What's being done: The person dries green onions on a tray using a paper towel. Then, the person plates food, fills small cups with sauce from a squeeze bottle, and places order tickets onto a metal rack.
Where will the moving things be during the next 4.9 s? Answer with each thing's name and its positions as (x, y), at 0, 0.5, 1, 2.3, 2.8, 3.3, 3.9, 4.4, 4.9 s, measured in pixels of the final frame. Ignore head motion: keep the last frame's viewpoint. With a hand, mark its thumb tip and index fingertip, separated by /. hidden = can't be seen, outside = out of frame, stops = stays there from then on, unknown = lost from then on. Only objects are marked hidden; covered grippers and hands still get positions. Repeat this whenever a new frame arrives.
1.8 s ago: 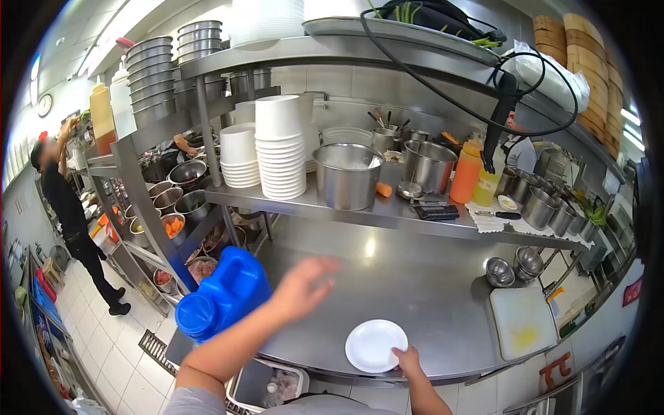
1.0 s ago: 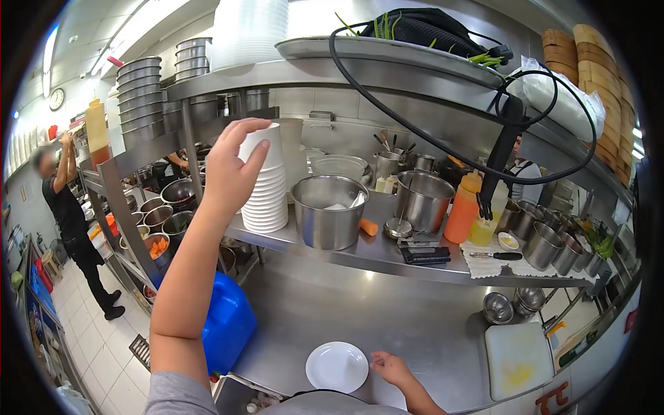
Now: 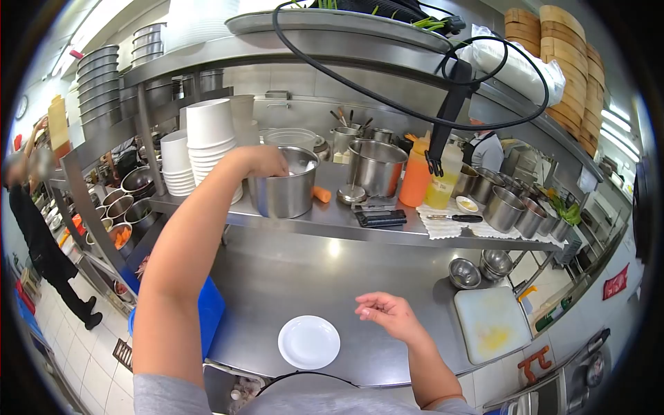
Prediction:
white paper towel: (301, 166) (329, 141) (290, 371) (321, 333) (308, 337) stops
stack of clear plastic containers: (199, 21) (199, 21) (199, 21) (199, 21) (199, 21) (199, 21) (199, 21) outside (142, 16)
left hand: (285, 180)/(283, 179) (301, 172)/(303, 172) (289, 342)/(289, 347) (305, 345)/(312, 332) (292, 337)/(295, 338) (292, 339)/(278, 324) (274, 295)/(266, 276) (173, 38)/(180, 46) (111, 43)/(143, 42)
right hand: (364, 311)/(358, 301) (396, 329)/(400, 310) (324, 373)/(317, 337) (352, 336)/(354, 332) (297, 340)/(300, 332) (306, 359)/(317, 336) (301, 365)/(300, 346) stops

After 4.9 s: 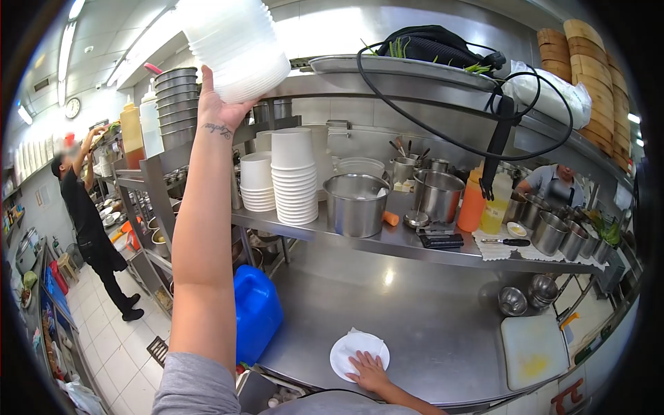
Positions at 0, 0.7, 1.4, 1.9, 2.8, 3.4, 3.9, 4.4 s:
stack of clear plastic containers: (234, 47) (326, 308) (445, 358) stops
metal tray: (403, 71) (403, 71) (403, 71) (381, 66) (324, 65) stops
bunch of green onions: (398, 50) (398, 50) (398, 50) (367, 47) (314, 49) (315, 49) (326, 41) (326, 41)
black bag with cable: (431, 48) (431, 48) (431, 48) (431, 48) (348, 35) (348, 37) (349, 37) (345, 22)
left hand: (206, 66)/(233, 70) (295, 321)/(315, 321) (411, 300)/(414, 287) (311, 70)/(296, 62) (244, 80)/(234, 73) (244, 81)/(235, 71) (299, 50)/(288, 50) (297, 28)/(288, 29)
right hand: (347, 375)/(351, 358) (372, 361)/(388, 330) (487, 361)/(508, 332) (449, 179)/(442, 144) (413, 55)/(379, 23) (418, 52)/(386, 20) (415, 43)/(385, 17) (403, 15)/outside

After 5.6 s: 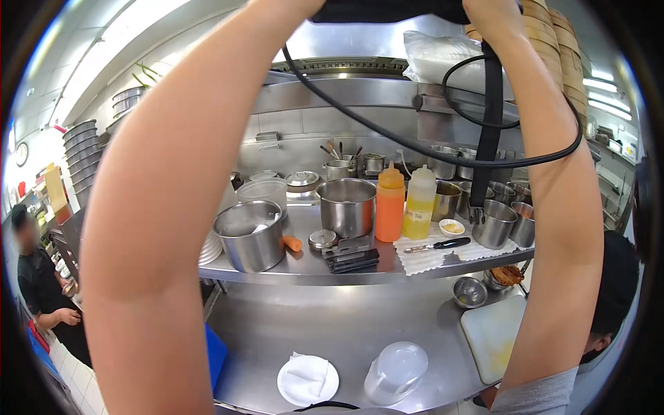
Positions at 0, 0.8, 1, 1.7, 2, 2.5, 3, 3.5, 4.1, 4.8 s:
metal tray: (272, 78) (272, 78) (272, 78) (199, 91) (165, 92) (124, 119) (121, 136) (108, 201) (114, 365) outside
bunch of green onions: (147, 75) (147, 75) (147, 75) (181, 77) (149, 69) (68, 132) (94, 147) (82, 213) (93, 371) outside
black bag with cable: (389, 9) (373, 41) (378, 39) (357, 28) (357, 28) (357, 28) (357, 28) (357, 28) (357, 28) hidden
black head strap mount: (259, 46) (259, 46) (259, 46) (259, 46) (259, 46) (259, 46) (299, 58) (283, 75) (283, 75) hidden
left hand: outside (300, 54)/(302, 50) (310, 50)/(305, 39) (157, 112)/(140, 106) (130, 116)/(114, 105) (73, 160)/(57, 153) (70, 183)/(61, 178) (56, 270)/(45, 275) unknown
right hand: outside (437, 29)/(426, 16) (405, 51)/(388, 24) (269, 275)/(276, 252) (240, 51)/(224, 33) (228, 53)/(224, 40) (337, 27)/(349, 27) (124, 216)/(145, 219) (169, 410)/(152, 389) outside

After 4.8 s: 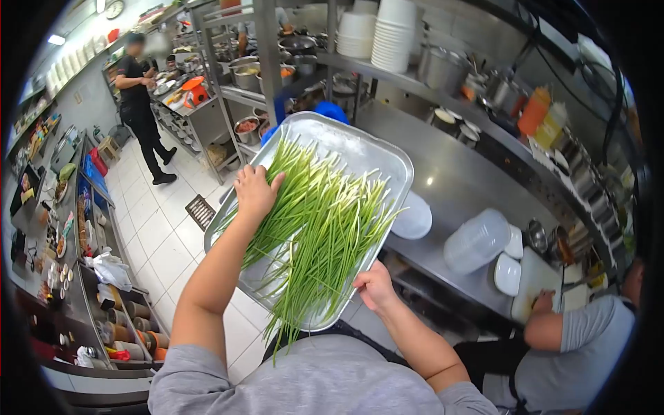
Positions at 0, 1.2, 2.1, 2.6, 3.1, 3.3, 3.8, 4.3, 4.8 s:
stack of clear plastic containers: (477, 241) (477, 241) (477, 241) (477, 241) (477, 241) (479, 244) (451, 250) (456, 265) (453, 202)
metal tray: (311, 220) (355, 255) (370, 259) (334, 230) (202, 268) (202, 270) (210, 273) (205, 254) (200, 245)
bunch of green onions: (309, 223) (342, 246) (351, 241) (307, 226) (180, 282) (181, 285) (199, 286) (195, 273) (192, 262)
left hand: (285, 179)/(261, 175) (371, 246)/(359, 199) (392, 258)/(391, 227) (223, 161)/(216, 167) (134, 285)/(143, 293) (139, 292)/(149, 298) (164, 302)/(173, 307) (164, 287)/(172, 292) (160, 275)/(169, 279)
right hand: (357, 282)/(349, 257) (367, 319)/(373, 292) (389, 320)/(393, 294) (387, 315)/(381, 281) (509, 236)/(524, 227) (479, 241)/(495, 232) (453, 286)/(441, 281) (455, 302)/(451, 287) (453, 255)/(451, 234)

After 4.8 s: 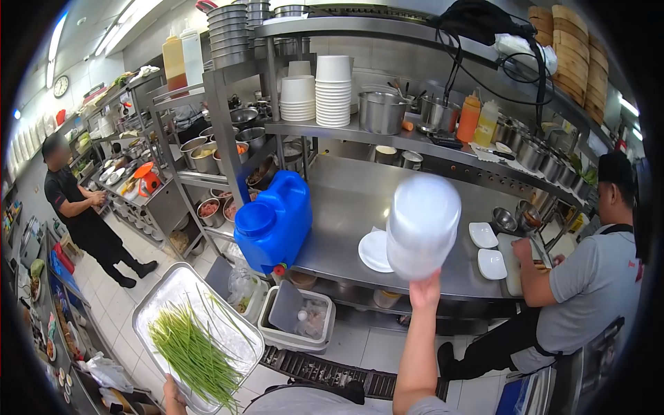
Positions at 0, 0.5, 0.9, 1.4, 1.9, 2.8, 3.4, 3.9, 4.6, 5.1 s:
white round plate: (376, 252) (376, 252) (376, 252) (376, 252) (376, 252) (379, 249) (382, 228) (370, 288) (152, 260) (78, 242)
white paper towel: (378, 248) (378, 248) (378, 248) (378, 248) (399, 257) (377, 245) (376, 226) (362, 288) (155, 260) (82, 243)
stack of clear plastic containers: (422, 226) outside outside hidden hidden hidden hidden hidden hidden hidden
metal tray: (197, 334) (194, 328) (192, 334) (194, 339) (194, 341) (195, 338) (179, 332) (151, 329) (97, 314) (65, 297)
bunch of green onions: (194, 353) (195, 349) (197, 353) (198, 358) (192, 356) (200, 355) (181, 348) (153, 343) (102, 326) (69, 306)
left hand: (166, 372)/(176, 373) (173, 375)/(183, 373) (183, 380)/(195, 381) (188, 383)/(200, 385) (174, 378)/(186, 381) (180, 382)/(190, 388) (160, 370)/(170, 377) (131, 363)/(141, 369) (89, 341)/(96, 349) (62, 321)/(67, 323)
right hand: (440, 269)/(431, 253) outside outside/(300, 8) (264, 40)/(265, 46) (411, 241)/(428, 241) (363, 268)/(366, 252) (393, 218)/(395, 212) (387, 274)/(388, 275) (150, 244)/(150, 242) (77, 229)/(76, 229)

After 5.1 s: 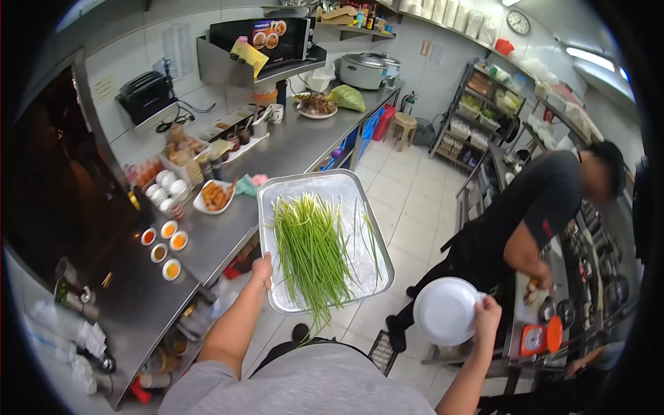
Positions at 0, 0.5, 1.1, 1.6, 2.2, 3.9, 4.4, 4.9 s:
white round plate: (448, 311) (423, 205) (279, 139) (264, 155) stops
white paper towel: (448, 310) (423, 208) (279, 134) (262, 155) stops
metal tray: (324, 242) (323, 162) (315, 139) (315, 139) (318, 149) (309, 149) stops
bunch of green onions: (311, 251) (320, 169) (316, 147) (316, 147) (320, 150) (308, 156) stops
left hand: (269, 251)/(273, 257) (299, 176)/(301, 184) (283, 186)/(274, 180) (288, 180)/(279, 173) (316, 136)/(300, 143) (338, 106)/(334, 105) (339, 107)/(336, 105) (344, 108)/(341, 108)
right hand: (476, 305)/(475, 301) (442, 198)/(441, 196) (293, 131)/(289, 126) (274, 160)/(271, 160) (347, 137)/(344, 133) (320, 57)/(319, 60) (335, 58)/(331, 58) (315, 81)/(314, 80)

